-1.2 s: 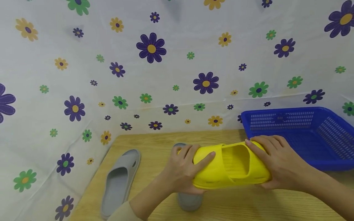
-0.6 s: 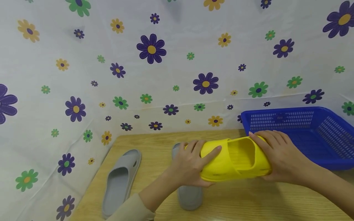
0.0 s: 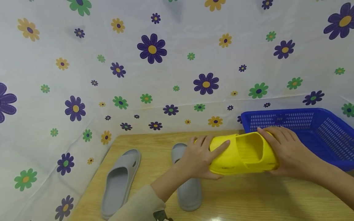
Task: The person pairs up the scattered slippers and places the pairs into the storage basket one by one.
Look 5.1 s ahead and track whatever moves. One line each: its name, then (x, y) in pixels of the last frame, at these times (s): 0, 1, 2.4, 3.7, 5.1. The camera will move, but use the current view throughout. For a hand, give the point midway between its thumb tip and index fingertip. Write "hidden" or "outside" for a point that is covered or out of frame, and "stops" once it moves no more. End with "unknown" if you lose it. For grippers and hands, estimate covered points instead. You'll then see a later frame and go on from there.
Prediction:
pair of yellow slippers: (243, 153) (260, 142) (279, 133) (302, 125) (292, 131)
left hand: (218, 156) (229, 146) (251, 160) (266, 173) (264, 172)
right hand: (248, 148) (258, 137) (279, 131) (294, 122) (285, 127)

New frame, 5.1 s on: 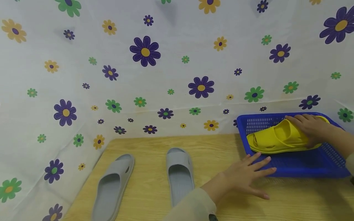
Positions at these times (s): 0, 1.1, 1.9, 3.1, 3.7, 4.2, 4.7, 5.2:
left hand: (260, 178) (259, 181) (246, 169) (219, 152) (205, 146) (193, 144) (180, 142) (170, 143)
right hand: (281, 131) (282, 133) (273, 132) (258, 132) (245, 133) (231, 131) (215, 131) (201, 132)

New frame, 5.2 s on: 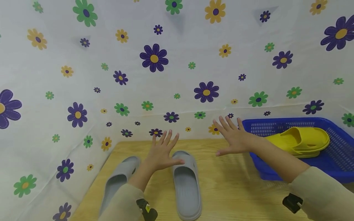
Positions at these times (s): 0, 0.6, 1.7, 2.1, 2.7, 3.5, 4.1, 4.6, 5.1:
left hand: (176, 145) (163, 145) (138, 154) (130, 162) (127, 170) stops
right hand: (207, 135) (193, 137) (175, 152) unknown

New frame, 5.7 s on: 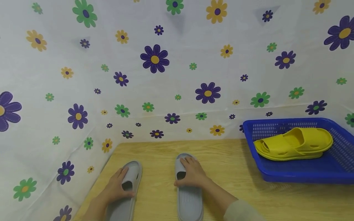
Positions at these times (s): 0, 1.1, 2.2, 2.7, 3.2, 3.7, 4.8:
gray slipper: (124, 194) (126, 196) (130, 198) (134, 198) (140, 198) (146, 198) (156, 199)
gray slipper: (189, 187) (190, 189) (192, 189) (193, 190) (194, 191) (196, 192) (200, 194)
left hand: (129, 176) (130, 177) (134, 179) (138, 179) unknown
right hand: (173, 166) (174, 168) (176, 168) (176, 168) (177, 169) (179, 170) (182, 172)

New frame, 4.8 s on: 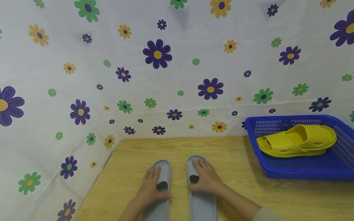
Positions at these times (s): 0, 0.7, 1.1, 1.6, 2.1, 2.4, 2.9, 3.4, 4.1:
gray slipper: (158, 195) (164, 195) (169, 195) (175, 195) (180, 196) (182, 196) (187, 196) (190, 197) (194, 198)
gray slipper: (202, 190) (205, 192) (208, 193) (212, 194) (215, 195) (218, 195) (222, 196) (226, 197) (231, 198)
left hand: (162, 176) (167, 177) (171, 177) (177, 177) (181, 178) (183, 178) (187, 178) (191, 179) (195, 180)
right hand: (184, 169) (187, 170) (190, 170) (193, 173) (196, 174) (198, 174) (202, 175) (206, 176) (210, 178)

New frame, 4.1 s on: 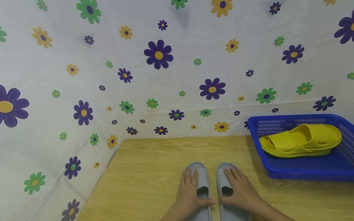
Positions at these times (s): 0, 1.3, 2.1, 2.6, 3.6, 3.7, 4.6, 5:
gray slipper: (234, 199) (233, 197) (233, 197) (236, 198) (241, 200) (242, 201) (250, 205) (253, 207)
left hand: (198, 180) (190, 194) (189, 190) (189, 192) (187, 194) (187, 195) (185, 198) (184, 199)
right hand: (213, 178) (224, 189) (224, 188) (227, 190) (231, 196) (232, 197) (237, 201) (240, 203)

